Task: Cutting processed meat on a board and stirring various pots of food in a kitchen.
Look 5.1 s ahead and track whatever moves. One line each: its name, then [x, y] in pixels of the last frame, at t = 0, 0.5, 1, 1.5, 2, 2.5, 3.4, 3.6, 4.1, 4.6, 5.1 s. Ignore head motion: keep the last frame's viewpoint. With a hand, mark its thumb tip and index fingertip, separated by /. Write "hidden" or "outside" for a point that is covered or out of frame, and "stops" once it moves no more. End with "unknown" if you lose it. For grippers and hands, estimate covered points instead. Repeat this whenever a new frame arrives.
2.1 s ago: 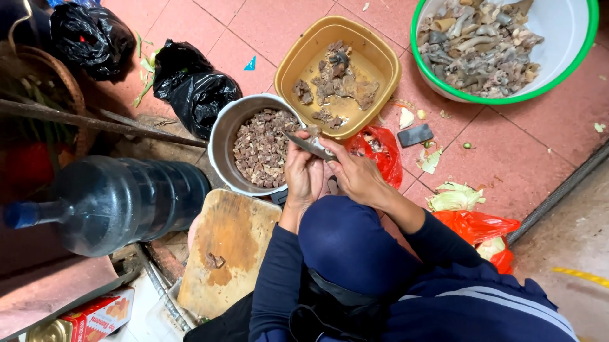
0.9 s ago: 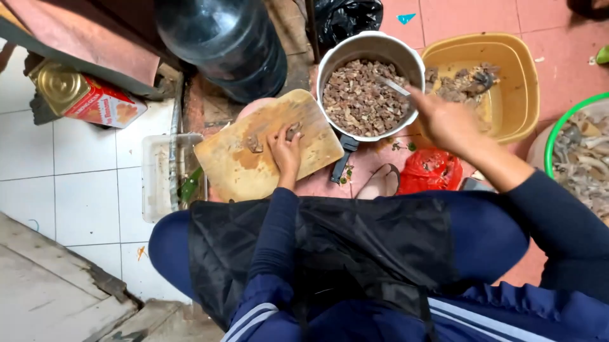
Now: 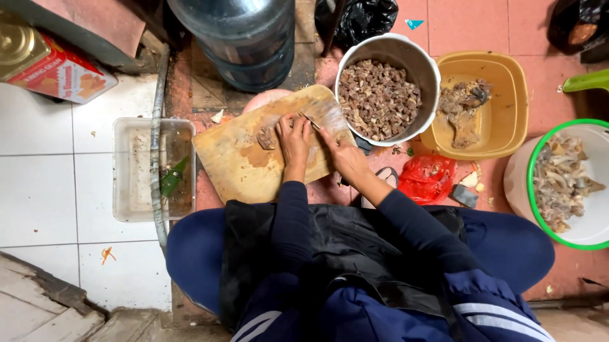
kitchen knife: [315, 126] [327, 136] [356, 122] [354, 105] [322, 126] [311, 110] [332, 131] [329, 129] [338, 130] [316, 128] [336, 131]
chunk of cooked meat: [296, 121] [297, 123] [302, 127] [306, 111] [303, 115] [300, 117] stops
wooden cutting board: [271, 145] [271, 145] [277, 142] [279, 132] stops
left hand: [310, 122]/[306, 121] [310, 122]/[306, 121] [336, 177]/[317, 141] [314, 126]/[307, 110] [313, 119]/[303, 106] [311, 116]/[303, 109] [319, 123]/[316, 123] [318, 122]/[315, 121] [306, 122]/[307, 116] [306, 123]/[306, 119] [303, 123]/[301, 119]
right hand: [337, 149]/[322, 128] [338, 159]/[330, 136] [347, 143]/[358, 115] [351, 127]/[356, 101] [343, 151]/[328, 129] [334, 134]/[318, 112] [351, 153]/[337, 132] [348, 152]/[334, 131] [353, 154]/[343, 133] [336, 149]/[321, 128] [348, 158]/[342, 135]

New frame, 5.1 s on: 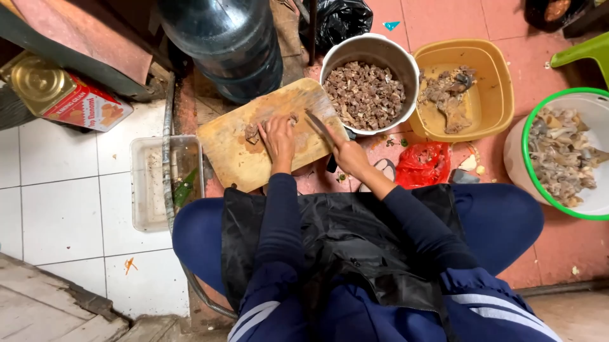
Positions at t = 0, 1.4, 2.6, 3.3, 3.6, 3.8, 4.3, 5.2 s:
kitchen knife: [319, 124] [286, 124] [288, 128] [288, 124] [289, 126] [293, 128] [294, 130] [290, 126]
left hand: [290, 122]/[288, 118] [282, 126]/[277, 120] [283, 127]/[281, 125] [287, 127]/[283, 121] [286, 128]/[284, 123] [287, 128]/[285, 125] [289, 133]/[284, 132] [279, 127]/[275, 119]
right hand: [333, 148]/[325, 128] [307, 145]/[291, 125] [312, 145]/[296, 129] [311, 144]/[295, 128] [311, 146]/[295, 127] [316, 156]/[305, 134] [315, 148]/[302, 130] [315, 146]/[297, 129]

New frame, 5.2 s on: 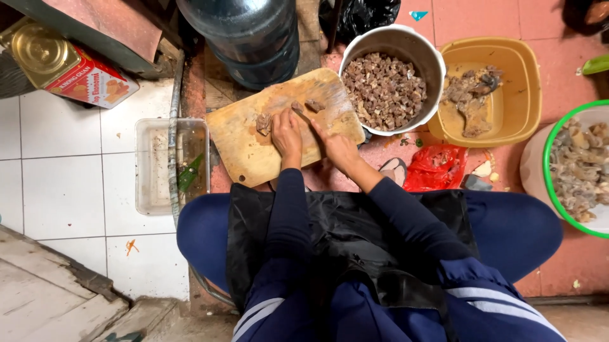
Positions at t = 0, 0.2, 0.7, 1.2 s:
kitchen knife: [305, 119] [315, 122] [311, 134] [330, 130]
chunk of cooked meat: [290, 115] [291, 118] [299, 122] [303, 126]
left hand: [293, 118]/[290, 110] [295, 123]/[294, 115] [301, 128]/[302, 125] [306, 128]/[304, 127]
right hand: [330, 142]/[313, 123] [327, 142]/[316, 121] [329, 150]/[313, 130] [341, 146]/[337, 126]

